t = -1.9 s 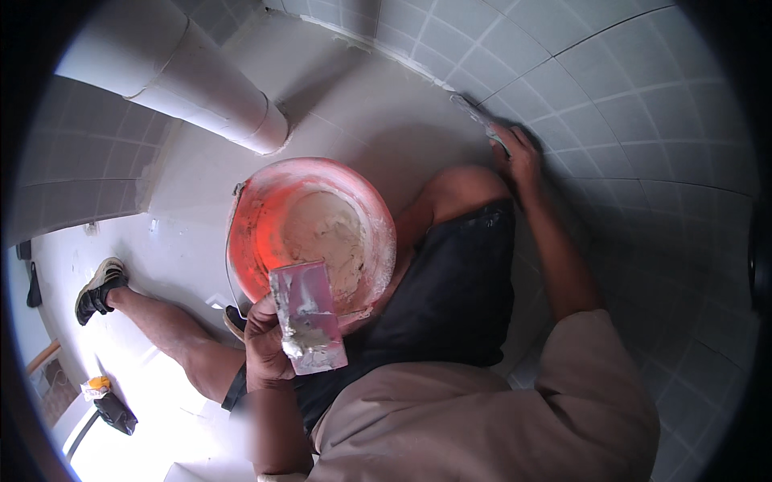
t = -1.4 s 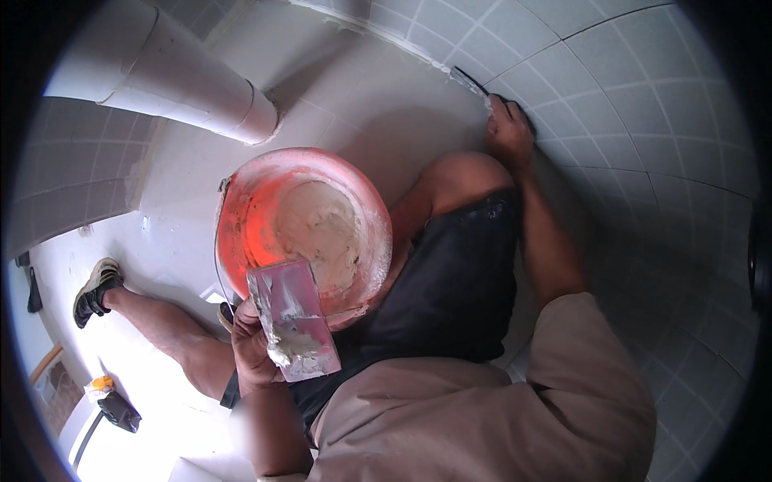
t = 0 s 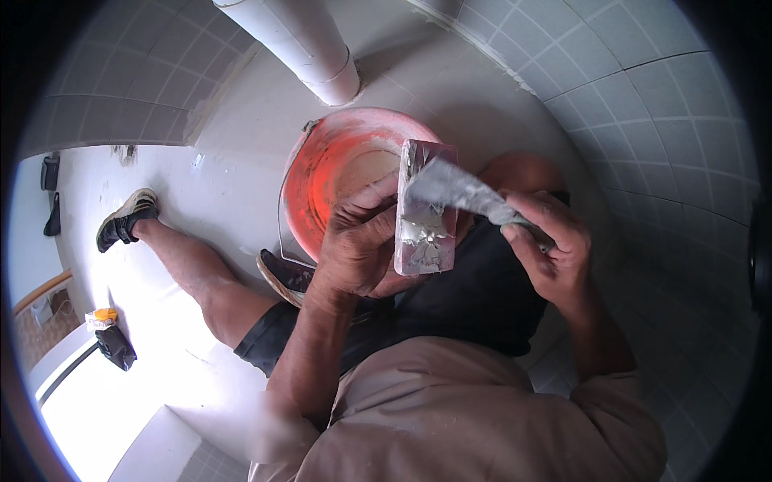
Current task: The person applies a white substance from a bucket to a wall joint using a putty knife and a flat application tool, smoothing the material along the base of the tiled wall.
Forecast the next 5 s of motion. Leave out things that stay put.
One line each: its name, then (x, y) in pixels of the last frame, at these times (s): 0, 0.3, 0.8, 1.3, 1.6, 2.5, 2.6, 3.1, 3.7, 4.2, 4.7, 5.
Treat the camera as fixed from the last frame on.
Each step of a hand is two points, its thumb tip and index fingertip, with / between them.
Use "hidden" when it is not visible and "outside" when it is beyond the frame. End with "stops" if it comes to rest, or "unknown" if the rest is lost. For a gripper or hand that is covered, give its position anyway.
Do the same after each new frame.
metal putty knife with green handle: (486, 206) (471, 239) (516, 180) (524, 205) (484, 224) (554, 126) (548, 122) (547, 113) (554, 111) (539, 87) (532, 81) (524, 65)
pink rectangular grout float: (427, 207) (419, 194) (431, 217) (381, 187) (407, 205) (387, 308) (371, 317) (319, 317) (243, 348) (249, 348) stops
left hand: (402, 212)/(419, 170) (396, 199)/(408, 163) (416, 222)/(441, 183) (358, 195)/(372, 154) (379, 210)/(394, 164) (368, 308)/(390, 274) (351, 318)/(371, 282) (294, 307)/(313, 272) (232, 347)/(243, 320) (233, 343)/(247, 320) (233, 346)/(248, 330) (231, 342)/(254, 321)
right hand: (509, 233)/(507, 204) (503, 253)/(500, 227) (526, 219)/(526, 185) (533, 240)/(536, 207) (517, 240)/(521, 217) (563, 140)/(567, 128) (554, 136)/(557, 126) (553, 130)/(556, 119) (565, 129)/(570, 114) (547, 78)/(549, 71) (543, 81)/(545, 78) (532, 57)/(534, 53)

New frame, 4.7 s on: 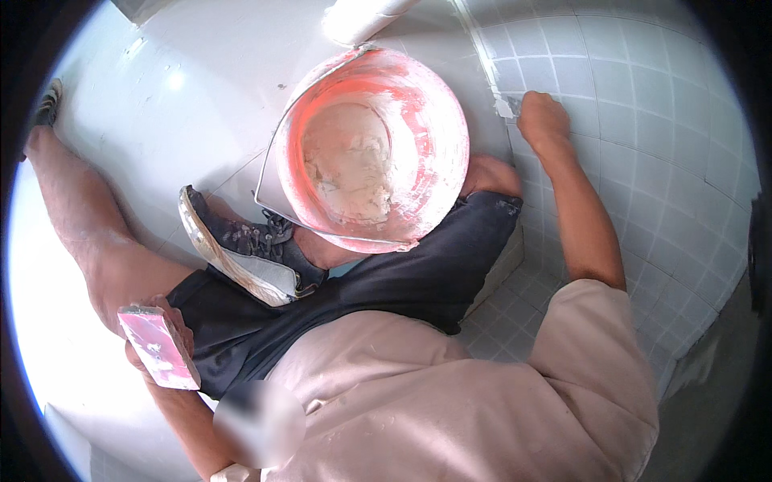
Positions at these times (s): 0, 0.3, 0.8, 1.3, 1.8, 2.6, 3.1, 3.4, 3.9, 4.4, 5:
metal putty knife with green handle: (519, 107) (514, 91) (513, 97) (518, 106) (526, 97) (517, 101) (518, 113) (519, 103) (482, 112) (489, 128) (500, 131)
pink rectangular grout float: (159, 346) (159, 339) (161, 336) (161, 336) (163, 333) (163, 328) (163, 327) (163, 332) (167, 336) (166, 327) (164, 317)
left hand: (135, 338)/(154, 311) (131, 331)/(158, 295) (134, 329)/(155, 290) (134, 324)/(159, 284) (138, 324)/(161, 281) (134, 319)/(159, 282) (141, 322)/(160, 285) (143, 322)/(158, 286) (149, 346)/(156, 279) (147, 341)/(153, 274) (148, 321)/(157, 266)
right hand: (530, 113)/(530, 110) (527, 90)/(528, 87) (523, 93)/(530, 89) (530, 110)/(534, 107) (539, 105)/(541, 102) (528, 102)/(532, 99) (526, 118)/(529, 115) (525, 127)/(530, 115) (473, 129)/(480, 116) (477, 144)/(488, 126) (494, 153)/(501, 134)

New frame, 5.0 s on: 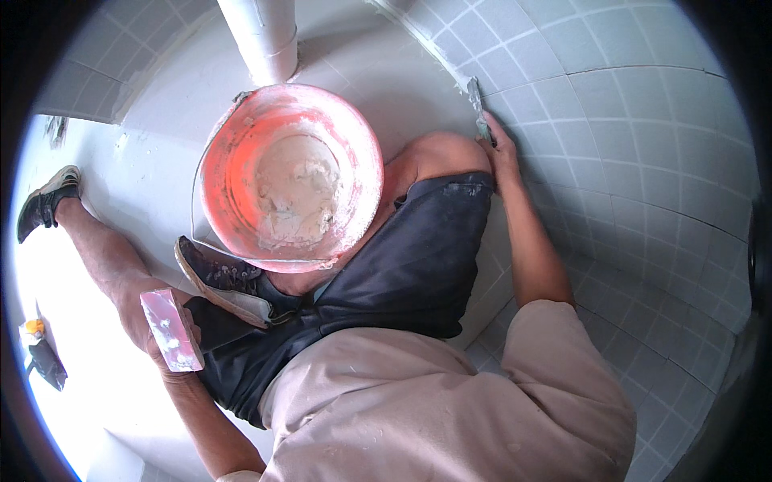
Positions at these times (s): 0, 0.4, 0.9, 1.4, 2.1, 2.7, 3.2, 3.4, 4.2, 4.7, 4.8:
metal putty knife with green handle: (479, 113) (518, 138) (367, 235) (404, 214) (390, 217) (429, 60) outside outside stops
pink rectangular grout float: (171, 330) (208, 304) (306, 237) (269, 222) (283, 231) (242, 323) (162, 346) (164, 336) (163, 335) (162, 330) (163, 328)
left hand: (157, 331)/(168, 296) (195, 292)/(205, 259) (290, 241)/(306, 193) (254, 235)/(261, 182) (258, 239)/(271, 180) (211, 310)/(236, 282) (146, 343)/(159, 323) (144, 329)/(161, 315) (136, 311)/(154, 304) (139, 309)/(155, 301) (136, 306)/(152, 297)
right hand: (479, 140)/(484, 116) (525, 170)/(527, 140) (404, 260)/(388, 232) (438, 247)/(430, 213) (426, 230)/(420, 204) (447, 93)/(449, 65) (364, 6)/outside outside (360, 2)/outside outside outside

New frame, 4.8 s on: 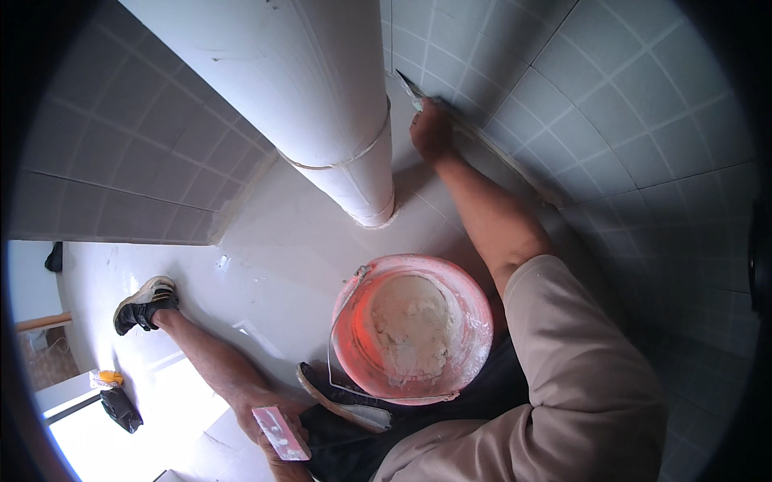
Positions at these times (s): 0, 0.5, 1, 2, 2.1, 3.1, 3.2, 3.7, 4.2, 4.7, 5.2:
metal putty knife with green handle: (415, 98) (481, 133) (450, 330) (411, 329) (409, 328) (411, 326) (414, 326) (404, 320) (397, 326) (455, 320) (479, 363)
pink rectangular grout float: (281, 433) (278, 432) (341, 419) (390, 407) (390, 408) (389, 404) (389, 405) (390, 405) (390, 406) (383, 426) (436, 379)
left hand: (252, 413)/(268, 406) (260, 427)/(274, 415) (328, 431)/(329, 393) (377, 409)/(378, 383) (377, 409)/(378, 384) (376, 404)/(376, 381) (376, 404)/(377, 382) (376, 404)/(377, 381) (379, 404)/(379, 379) (369, 428)/(375, 396) (420, 390)/(431, 353)
right hand: (418, 113)/(421, 103) (490, 146)/(493, 136) (473, 328)/(469, 320) (422, 327)/(429, 325) (418, 328)/(426, 327) (422, 330)/(426, 322) (423, 325)/(427, 320) (416, 325)/(417, 315) (422, 334)/(426, 330) (468, 316)/(465, 306) (491, 376)/(480, 371)

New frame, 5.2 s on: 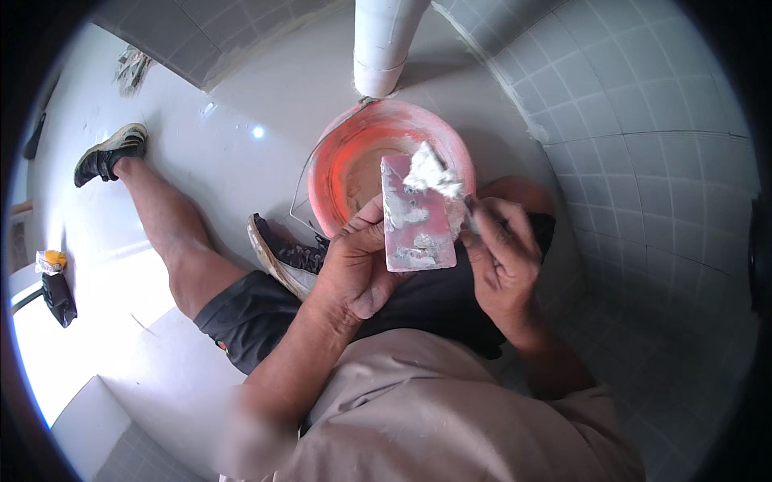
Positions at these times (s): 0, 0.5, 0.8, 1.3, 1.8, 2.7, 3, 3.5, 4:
metal putty knife with green handle: (468, 202) (476, 224) (441, 233) (469, 243) (441, 236) (486, 213) (479, 235) (472, 224) (519, 80)
pink rectangular grout float: (417, 213) (386, 207) (390, 228) (361, 233) (370, 218) (372, 247) (376, 238) (393, 241) (339, 288)
left hand: (400, 218)/(417, 187) (363, 218)/(380, 178) (380, 232)/(397, 197) (345, 241)/(359, 202) (357, 226)/(374, 188) (346, 249)/(370, 206) (354, 236)/(373, 199) (374, 241)/(392, 195) (315, 257)/(341, 246)
right hand: (474, 231)/(472, 202) (499, 248)/(489, 221) (464, 250)/(448, 225) (485, 260)/(477, 238) (456, 256)/(446, 228) (500, 231)/(505, 208) (497, 250)/(496, 229) (492, 236)/(495, 210) (533, 120)/(530, 76)

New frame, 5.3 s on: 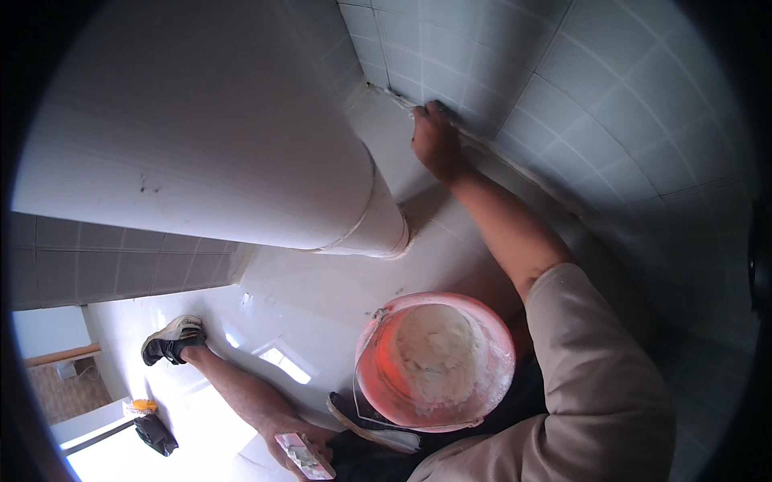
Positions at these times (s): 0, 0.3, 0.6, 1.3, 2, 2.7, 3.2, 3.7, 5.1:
metal putty knife with green handle: (414, 110) (448, 102) (532, 203) (518, 374) (410, 110) (406, 98) (401, 104) (482, 132) (513, 384)
pink rectangular grout float: (304, 455) (305, 449) (349, 413) (453, 401) (287, 464) (291, 463) (289, 460) (306, 457) (426, 387)
left hand: (273, 450)/(291, 428) (277, 441)/(292, 428) (346, 423)/(341, 392) (434, 409)/(440, 365) (271, 466)/(273, 438) (272, 462)/(273, 436) (272, 465)/(274, 435) (286, 454)/(297, 423) (406, 393)/(416, 358)
right hand: (422, 122)/(421, 118) (456, 117)/(453, 111) (556, 239)/(545, 223) (541, 382)/(539, 363) (421, 125)/(418, 117) (415, 113)/(413, 108) (409, 117)/(409, 110) (498, 153)/(498, 137) (548, 376)/(541, 370)

